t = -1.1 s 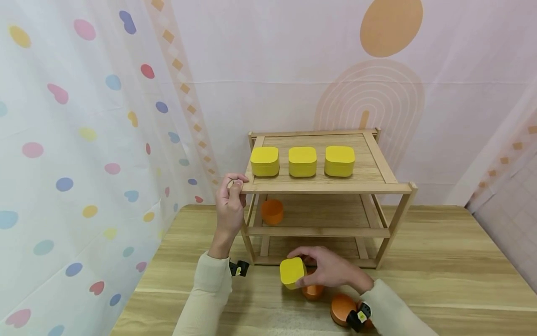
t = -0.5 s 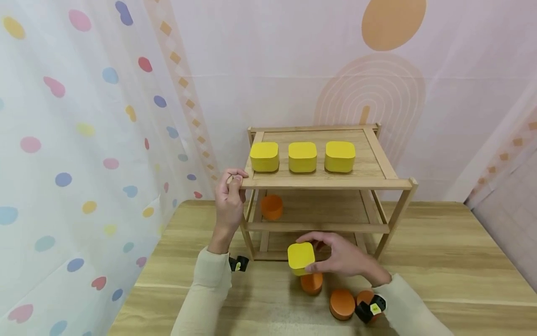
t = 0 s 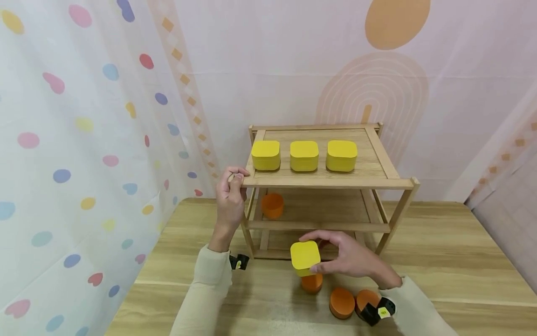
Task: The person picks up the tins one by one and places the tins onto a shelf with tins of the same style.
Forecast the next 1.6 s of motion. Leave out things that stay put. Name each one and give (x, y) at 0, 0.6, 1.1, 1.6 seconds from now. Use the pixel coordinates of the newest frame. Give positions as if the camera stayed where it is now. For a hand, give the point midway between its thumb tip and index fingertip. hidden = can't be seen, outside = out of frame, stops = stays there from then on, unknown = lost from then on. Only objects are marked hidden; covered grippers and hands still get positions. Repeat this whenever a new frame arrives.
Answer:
yellow square tin: (305, 258) (314, 249) (324, 238) (330, 225)
right hand: (293, 253) (302, 245) (312, 233) (320, 221)

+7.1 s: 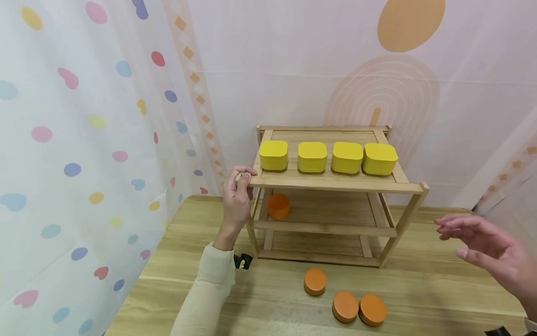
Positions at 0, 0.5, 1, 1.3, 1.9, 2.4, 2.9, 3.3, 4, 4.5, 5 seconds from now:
orange round tin: (373, 310) (373, 310) (373, 310) (373, 310) (373, 310) (372, 309) (372, 308) (372, 305) (375, 294) (373, 281) (366, 261)
right hand: (434, 238) (414, 268) (376, 293) (366, 299) (362, 303) (359, 302) (359, 301) (359, 298) (362, 287) (361, 275) (353, 257)

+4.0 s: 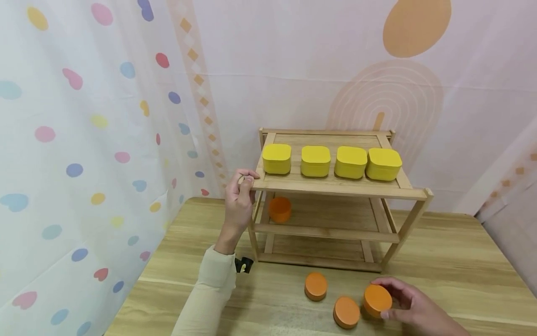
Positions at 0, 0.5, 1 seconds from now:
orange round tin: (377, 301) (376, 287) (368, 267)
right hand: (364, 294) (363, 281) (355, 263)

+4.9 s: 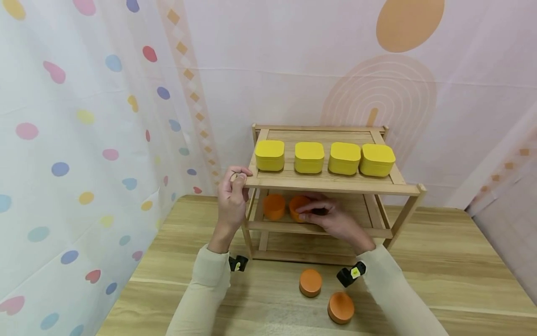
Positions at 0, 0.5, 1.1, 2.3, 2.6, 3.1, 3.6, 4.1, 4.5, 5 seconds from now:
right hand: (287, 215) (287, 214) (291, 212) (331, 281) (337, 292) (337, 305) (335, 313) (331, 315) stops

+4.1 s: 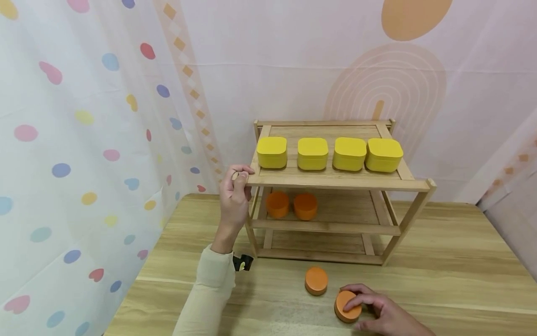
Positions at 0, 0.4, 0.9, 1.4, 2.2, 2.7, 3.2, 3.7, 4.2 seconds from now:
orange round tin: (347, 306) (348, 305) (348, 305) (348, 304) (348, 304) (350, 301) (353, 286) (353, 267) (350, 248)
right hand: (338, 314) (337, 314) (338, 315) (340, 315) (339, 314) (341, 311) (344, 298) (345, 280) (341, 263)

